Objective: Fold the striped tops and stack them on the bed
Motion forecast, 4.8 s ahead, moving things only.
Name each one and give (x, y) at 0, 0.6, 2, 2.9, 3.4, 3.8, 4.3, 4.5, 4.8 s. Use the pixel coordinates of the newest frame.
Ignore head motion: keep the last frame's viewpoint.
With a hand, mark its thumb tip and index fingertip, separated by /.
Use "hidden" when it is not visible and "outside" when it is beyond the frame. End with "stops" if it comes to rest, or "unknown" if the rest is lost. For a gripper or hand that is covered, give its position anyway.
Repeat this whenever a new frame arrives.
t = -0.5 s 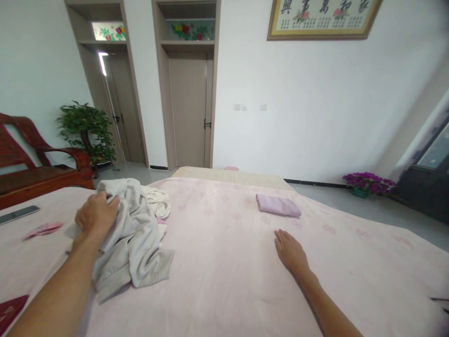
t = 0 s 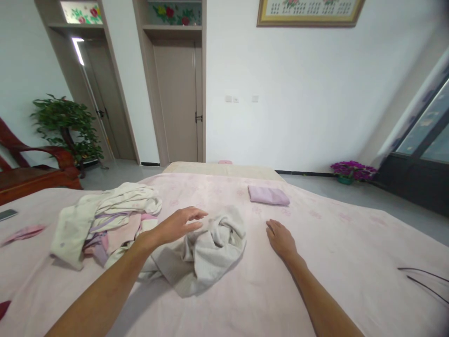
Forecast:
light grey striped long-sleeve top: (207, 251) (210, 266) (217, 258) (223, 235) (230, 207) (237, 256) (231, 267) (231, 265) (236, 267)
left hand: (201, 225)/(209, 217) (175, 286)/(195, 252) (213, 238)/(213, 234) (202, 224)/(203, 224) (169, 183)/(168, 183) (188, 175)/(185, 178) (196, 202)/(195, 207) (199, 203)/(199, 203) (223, 221)/(221, 212)
right hand: (270, 229)/(268, 223) (250, 241)/(248, 245) (231, 259)/(223, 250) (287, 219)/(283, 218) (313, 202)/(310, 203) unknown

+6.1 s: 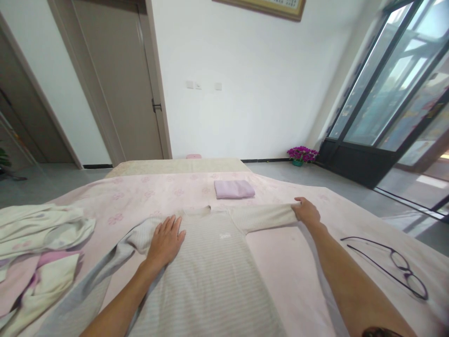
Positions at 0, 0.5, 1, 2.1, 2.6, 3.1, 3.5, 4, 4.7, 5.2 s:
light grey striped long-sleeve top: (207, 270) (203, 270) (203, 270) (203, 270) (203, 270) (195, 273) (189, 278) (179, 285) outside outside
right hand: (295, 205)/(297, 200) (231, 223)/(229, 214) (282, 216)/(284, 208) (203, 236)/(207, 219) stops

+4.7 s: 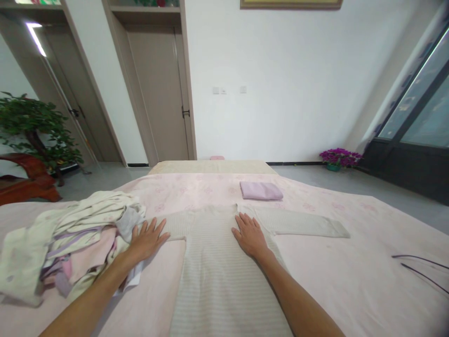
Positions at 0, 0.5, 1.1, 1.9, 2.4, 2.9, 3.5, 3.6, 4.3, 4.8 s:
light grey striped long-sleeve top: (219, 265) (219, 265) (219, 265) (219, 265) (219, 265) (219, 265) (219, 265) (219, 265) (219, 265) (230, 267)
left hand: (167, 234)/(163, 221) (211, 226)/(210, 216) (217, 226)/(212, 216) (220, 269)/(215, 248) outside/(224, 304) outside outside outside (187, 322)/outside (122, 223)/(113, 213)
right hand: (234, 229)/(236, 217) (234, 229)/(236, 217) (236, 227)/(241, 215) (256, 236)/(263, 224) (257, 282)/(256, 255) (261, 291)/(260, 262) (257, 321)/(246, 284) (247, 327)/(237, 288) outside/(193, 331) outside

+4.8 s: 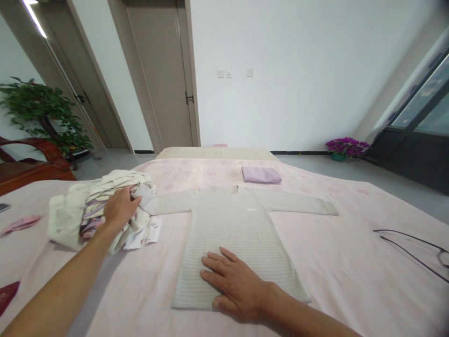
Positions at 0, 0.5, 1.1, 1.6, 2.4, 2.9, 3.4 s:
light grey striped long-sleeve top: (230, 234) (230, 234) (227, 243) (221, 242) (218, 243) (224, 243) (229, 245)
left hand: (140, 195)/(132, 187) (153, 191)/(151, 189) (207, 237)/(211, 233) (204, 236)/(210, 226) (204, 232)/(209, 224) (197, 236)/(198, 216) (186, 268)/(188, 249)
right hand: (214, 308)/(201, 275) (217, 283)/(205, 275) (225, 229)/(220, 221) (228, 234)/(219, 229) (217, 235)/(213, 233) (217, 219)/(215, 219) (232, 175)/(229, 174)

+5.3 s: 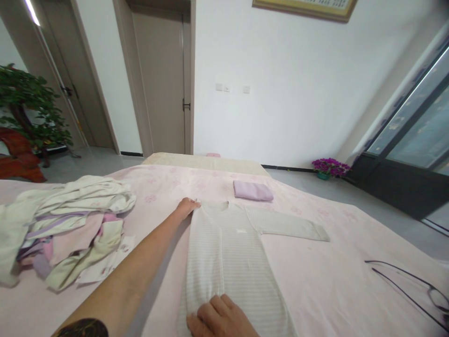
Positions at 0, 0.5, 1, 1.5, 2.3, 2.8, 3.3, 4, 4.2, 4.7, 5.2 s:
light grey striped long-sleeve top: (226, 260) (215, 249) (201, 250) (202, 251) (214, 243) (213, 244) (215, 244) (212, 252) stops
right hand: (189, 334)/(195, 326) (171, 318)/(180, 302) (205, 244)/(206, 227) (208, 248)/(203, 238) (188, 291)/(189, 282) (175, 294)/(181, 289) (163, 310)/(164, 297) (205, 330)/(202, 321) (198, 334)/(196, 326) (190, 333)/outside (200, 336)/outside

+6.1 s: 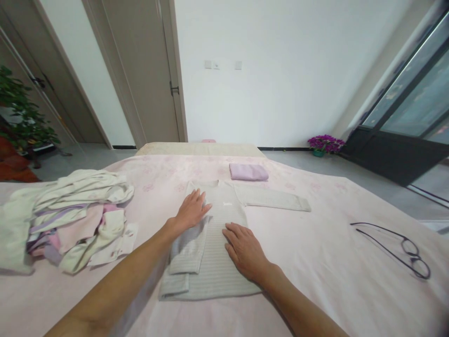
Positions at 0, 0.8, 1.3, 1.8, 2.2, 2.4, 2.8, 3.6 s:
light grey striped long-sleeve top: (214, 239) (218, 234) (221, 236) (211, 225) (205, 223) (204, 224) (208, 232) (212, 230)
left hand: (209, 206)/(204, 194) (206, 205)/(201, 193) (217, 213)/(225, 207) (253, 261)/(261, 258) (226, 263)/(235, 262) (218, 267)/(223, 270) (209, 214)/(222, 221) (214, 230)/(209, 217)
right hand: (228, 244)/(222, 233) (299, 197)/(301, 193) (290, 191)/(290, 191) (240, 158)/(241, 154) (212, 153)/(213, 149) (213, 154)/(214, 150) (232, 215)/(227, 206) (229, 188)/(227, 185)

